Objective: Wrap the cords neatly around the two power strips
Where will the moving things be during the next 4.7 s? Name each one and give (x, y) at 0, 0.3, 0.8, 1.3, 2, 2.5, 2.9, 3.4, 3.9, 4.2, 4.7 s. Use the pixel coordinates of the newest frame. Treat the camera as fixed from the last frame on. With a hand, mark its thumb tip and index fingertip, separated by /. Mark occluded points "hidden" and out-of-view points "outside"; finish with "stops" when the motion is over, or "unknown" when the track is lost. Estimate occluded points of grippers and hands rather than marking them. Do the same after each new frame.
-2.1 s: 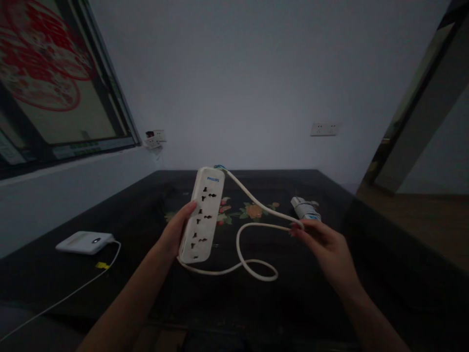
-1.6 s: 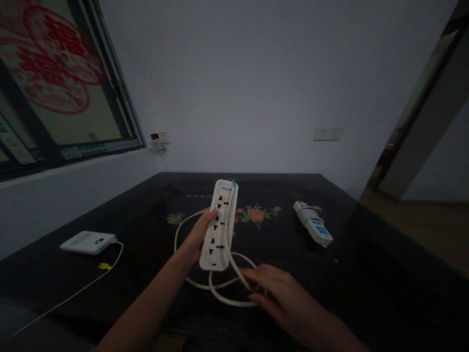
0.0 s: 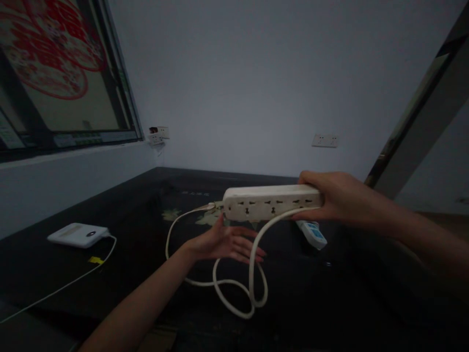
white power strip with long cream cord: (275, 203) (312, 151) (365, 142) (415, 134) (309, 212) (284, 211) (257, 226) (251, 239) (253, 240) (256, 241) (255, 244)
left hand: (224, 212)/(262, 241) (263, 296)/(274, 244) (197, 222)/(201, 204) (155, 198)/(162, 199) (204, 219)/(207, 219) (223, 239)/(227, 214) (244, 228)/(232, 198) (238, 223)/(238, 221) (235, 224)/(238, 217) (237, 227)/(247, 221) (245, 236)/(245, 234)
right hand: (290, 215)/(302, 198) (316, 170)/(337, 161) unknown

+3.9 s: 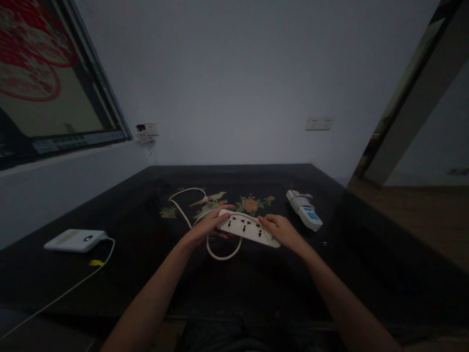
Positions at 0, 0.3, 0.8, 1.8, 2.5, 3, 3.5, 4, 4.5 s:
white power strip with long cream cord: (249, 228) (252, 229) (251, 231) (244, 219) (244, 215) (247, 223) (251, 231) stops
left hand: (230, 214)/(233, 207) (231, 217)/(242, 211) (240, 225)/(240, 223) (230, 216)/(228, 206) (230, 214)/(226, 207) (239, 222)/(234, 212) (245, 230)/(240, 219) stops
right hand: (258, 217)/(263, 231) (257, 221)/(263, 229) (251, 226)/(260, 231) (269, 210)/(263, 210) (267, 220)/(265, 204) (256, 226)/(256, 212) (254, 231)/(258, 227) (254, 232)/(263, 232) (253, 233)/(262, 233)

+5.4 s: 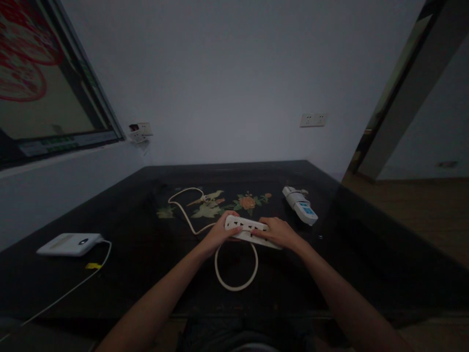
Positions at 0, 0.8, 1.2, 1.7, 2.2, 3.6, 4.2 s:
white power strip with long cream cord: (251, 231) (251, 232) (251, 232) (250, 230) (251, 228) (260, 216) (260, 215)
left hand: (244, 228)/(238, 218) (244, 228)/(238, 219) (244, 229)/(238, 219) (244, 228)/(237, 218) (243, 228)/(236, 212) (234, 218)/(236, 218) (234, 219)/(239, 217)
right hand: (252, 231)/(260, 231) (251, 228)/(262, 231) (251, 228)/(262, 231) (252, 232)/(259, 230) (252, 228)/(261, 228) (260, 216)/(270, 218) (261, 215)/(270, 217)

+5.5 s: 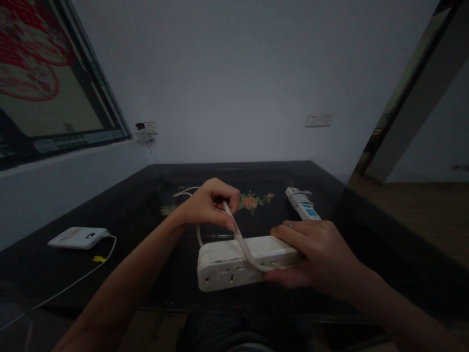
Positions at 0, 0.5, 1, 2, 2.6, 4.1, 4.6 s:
white power strip with long cream cord: (253, 261) (244, 261) (254, 220) (258, 232) (259, 228) (253, 228) (257, 232)
left hand: (241, 231)/(226, 219) (252, 215)/(247, 227) (252, 219)/(243, 188) (222, 194)/(221, 199) (201, 200)/(203, 201) (237, 218)/(237, 212) (243, 226)/(241, 215)
right hand: (262, 274)/(276, 246) (253, 274)/(268, 247) (259, 220)/(267, 219) (266, 227)/(269, 230) (268, 217)/(271, 231) (255, 242)/(250, 214) (258, 243)/(260, 233)

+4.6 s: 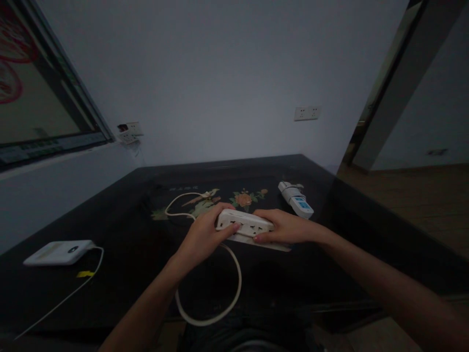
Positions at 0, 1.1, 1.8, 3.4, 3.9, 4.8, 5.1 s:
white power strip with long cream cord: (251, 230) (256, 238) (261, 239) (259, 223) (277, 195) (279, 205) (284, 201)
left hand: (237, 225)/(234, 214) (240, 234)/(240, 218) (230, 234)/(225, 211) (246, 229)/(248, 229) (241, 229)/(248, 231) (229, 253)/(236, 248) (224, 248)/(230, 247)
right hand: (253, 242)/(254, 231) (255, 251)/(256, 240) (257, 250)/(262, 242) (260, 247)/(270, 230) (272, 206)/(274, 201) (275, 206)/(276, 204) (281, 202)/(281, 199)

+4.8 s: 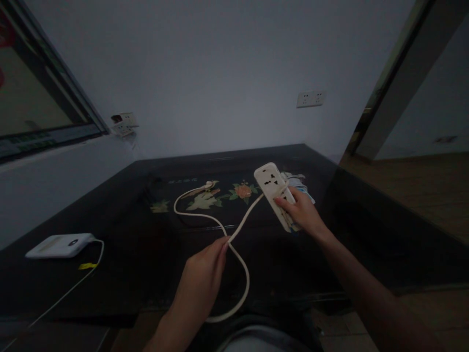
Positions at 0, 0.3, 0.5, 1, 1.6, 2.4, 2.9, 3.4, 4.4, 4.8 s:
white power strip with long cream cord: (279, 197) (285, 192) (281, 192) (263, 208) (240, 244) (233, 271) (240, 287) (255, 232) hidden hidden
left hand: (226, 246)/(235, 241) (222, 241)/(228, 240) (226, 244)/(226, 240) (234, 235)/(233, 245) (237, 221)/(233, 227) (236, 226)/(236, 233) (233, 233)/(228, 242) (240, 228)/(245, 227) (178, 147)/(186, 146) (192, 159)/(196, 157)
right hand: (275, 197)/(276, 196) (281, 193)/(282, 190) (277, 192)/(279, 191) (257, 212)/(266, 209) (241, 255)/(243, 235) (238, 291)/(239, 258) (246, 328)/(256, 288) (253, 259)/(249, 200) unknown

